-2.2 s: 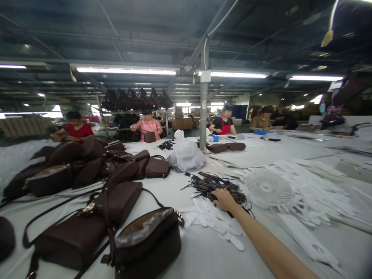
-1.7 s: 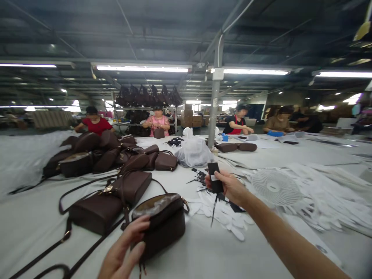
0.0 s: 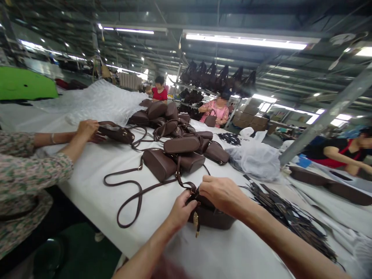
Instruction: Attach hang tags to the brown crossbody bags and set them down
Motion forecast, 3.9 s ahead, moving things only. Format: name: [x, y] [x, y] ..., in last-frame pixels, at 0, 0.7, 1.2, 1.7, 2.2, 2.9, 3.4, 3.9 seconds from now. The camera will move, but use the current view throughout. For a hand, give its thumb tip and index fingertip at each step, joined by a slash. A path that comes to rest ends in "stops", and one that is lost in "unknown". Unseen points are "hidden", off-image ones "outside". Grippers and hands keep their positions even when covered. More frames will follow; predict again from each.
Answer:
brown crossbody bag: [212, 212] [211, 213] [212, 211] [213, 210] [212, 211] [214, 211] [220, 207] [221, 200]
black hang tag: [215, 231] [210, 213] [213, 216] hidden hidden hidden hidden [184, 218]
left hand: [198, 202]/[201, 193] [192, 200]/[196, 194] [184, 193]/[186, 199] [184, 186]/[187, 191] [189, 185]/[186, 185] [188, 186]/[182, 187] [185, 185]/[181, 183] [181, 187]/[178, 184]
right hand: [202, 191]/[205, 197] [197, 188]/[200, 192] [196, 192]/[193, 190] [189, 185]/[188, 190] [189, 184]/[190, 191] [203, 191]/[194, 186] [186, 212]/[182, 212] [186, 207]/[187, 211]

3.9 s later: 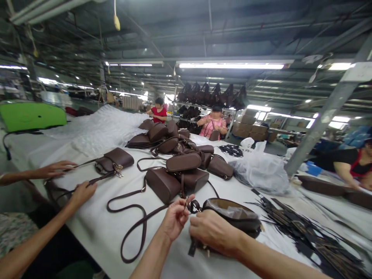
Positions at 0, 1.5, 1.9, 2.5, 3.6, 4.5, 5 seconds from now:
brown crossbody bag: [231, 222] [231, 229] [230, 234] [230, 232] [236, 243] [241, 252] [225, 238]
black hang tag: [193, 247] hidden hidden hidden [189, 250] [195, 251] [183, 248]
left hand: [187, 210]/[184, 207] [179, 207]/[181, 207] [180, 207]/[184, 211] [186, 213]/[188, 203] [207, 207]/[208, 211] [233, 180]/[230, 167] [206, 184]/[207, 178]
right hand: [194, 233]/[196, 238] [182, 213]/[182, 216] [186, 213]/[187, 217] [188, 220]/[189, 217] [247, 243]/[230, 221] [219, 183]/[221, 162] [236, 157]/[235, 162]

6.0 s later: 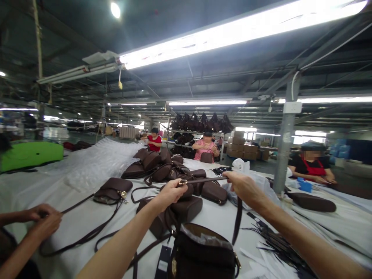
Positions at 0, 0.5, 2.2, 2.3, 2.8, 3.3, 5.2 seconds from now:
brown crossbody bag: [204, 254] [202, 254] [204, 262] [204, 263] [203, 258] [203, 256] [218, 253]
black hang tag: [163, 263] [160, 269] [164, 262] [164, 262] [163, 263] [162, 263] [190, 252]
left hand: [192, 189]/[183, 190] [159, 169]/[159, 179] [202, 189]/[197, 193] [200, 188]/[196, 192] [177, 183]/[178, 188] [173, 176]/[171, 185] [209, 214]/[201, 211]
right hand: [234, 184]/[221, 178] [241, 218]/[238, 223] [196, 204]/[197, 207] [197, 205]/[197, 205] [217, 198]/[213, 201] [212, 211]/[209, 218] [251, 275]/[245, 276]

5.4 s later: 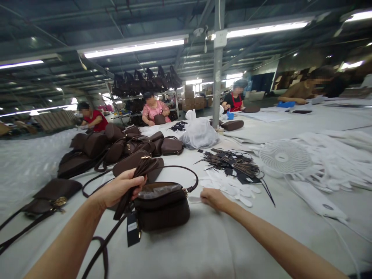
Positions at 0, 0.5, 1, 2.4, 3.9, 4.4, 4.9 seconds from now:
brown crossbody bag: [163, 208] [156, 216] [139, 234] [146, 235] stops
black hang tag: [133, 229] [120, 242] hidden hidden hidden hidden hidden
white paper tie strip: [196, 200] [206, 198] [154, 203] [145, 191] [145, 194] [147, 195] [147, 190]
left hand: [148, 180]/[142, 182] [148, 176]/[139, 180] [140, 187]/[140, 189] [133, 185]/[141, 189] [137, 189]/[140, 191] [142, 192]/[138, 192] [136, 185]/[138, 190]
right hand: [203, 200]/[203, 205] [196, 188]/[201, 197] [142, 192]/[149, 201] [143, 202]/[141, 200] [145, 205]/[146, 204] [147, 200]/[151, 203] [152, 195]/[147, 185]

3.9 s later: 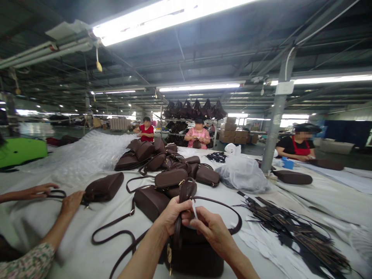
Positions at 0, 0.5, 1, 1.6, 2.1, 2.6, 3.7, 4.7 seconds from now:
brown crossbody bag: [196, 253] [196, 253] [196, 252] [194, 249] [193, 250] [195, 253] [196, 248] [196, 235]
white paper tie strip: [194, 210] [195, 212] [196, 207] [191, 206] [190, 204] [190, 209] [195, 210] [196, 202]
left hand: [194, 202]/[190, 205] [197, 206]/[189, 205] [191, 198]/[187, 203] [190, 199]/[186, 201] [187, 198]/[186, 201] [192, 203]/[186, 201] [191, 207]/[198, 196] [193, 195]/[195, 186]
right hand: [191, 220]/[190, 220] [194, 217]/[195, 222] [198, 214]/[194, 202] [192, 205]/[190, 214] [191, 206]/[189, 214] [198, 213]/[186, 206] [190, 198]/[190, 205] [194, 193]/[191, 200]

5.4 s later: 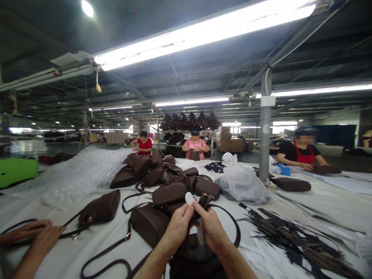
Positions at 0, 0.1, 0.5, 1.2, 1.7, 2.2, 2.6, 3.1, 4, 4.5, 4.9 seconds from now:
brown crossbody bag: [196, 262] [196, 261] [199, 262] [202, 272] [202, 274] [201, 274] [201, 274] [201, 277] [201, 277] [198, 270] [209, 261]
black hang tag: hidden hidden hidden hidden hidden hidden outside [161, 278] [162, 278] [160, 271] [163, 262]
white paper tie strip: [195, 215] [194, 215] [192, 215] [200, 210] [200, 214] [199, 215] [200, 219] [199, 214] [201, 209] [194, 201] [193, 209]
left hand: [195, 207]/[200, 203] [192, 203]/[198, 204] [194, 208]/[196, 219] [197, 212]/[199, 223] [198, 213]/[200, 224] [199, 216]/[200, 229] [197, 217]/[199, 228] [197, 215]/[200, 215] [205, 224]/[200, 233] [196, 215]/[189, 222] [205, 259]/[207, 241]
right hand: [192, 200]/[190, 204] [191, 203]/[190, 207] [196, 222]/[194, 218] [198, 210]/[200, 203] [197, 212]/[197, 209] [199, 210]/[201, 210] [197, 211]/[199, 213] [200, 198]/[198, 202] [193, 188]/[194, 185] [198, 220]/[202, 218] [203, 226]/[202, 225]

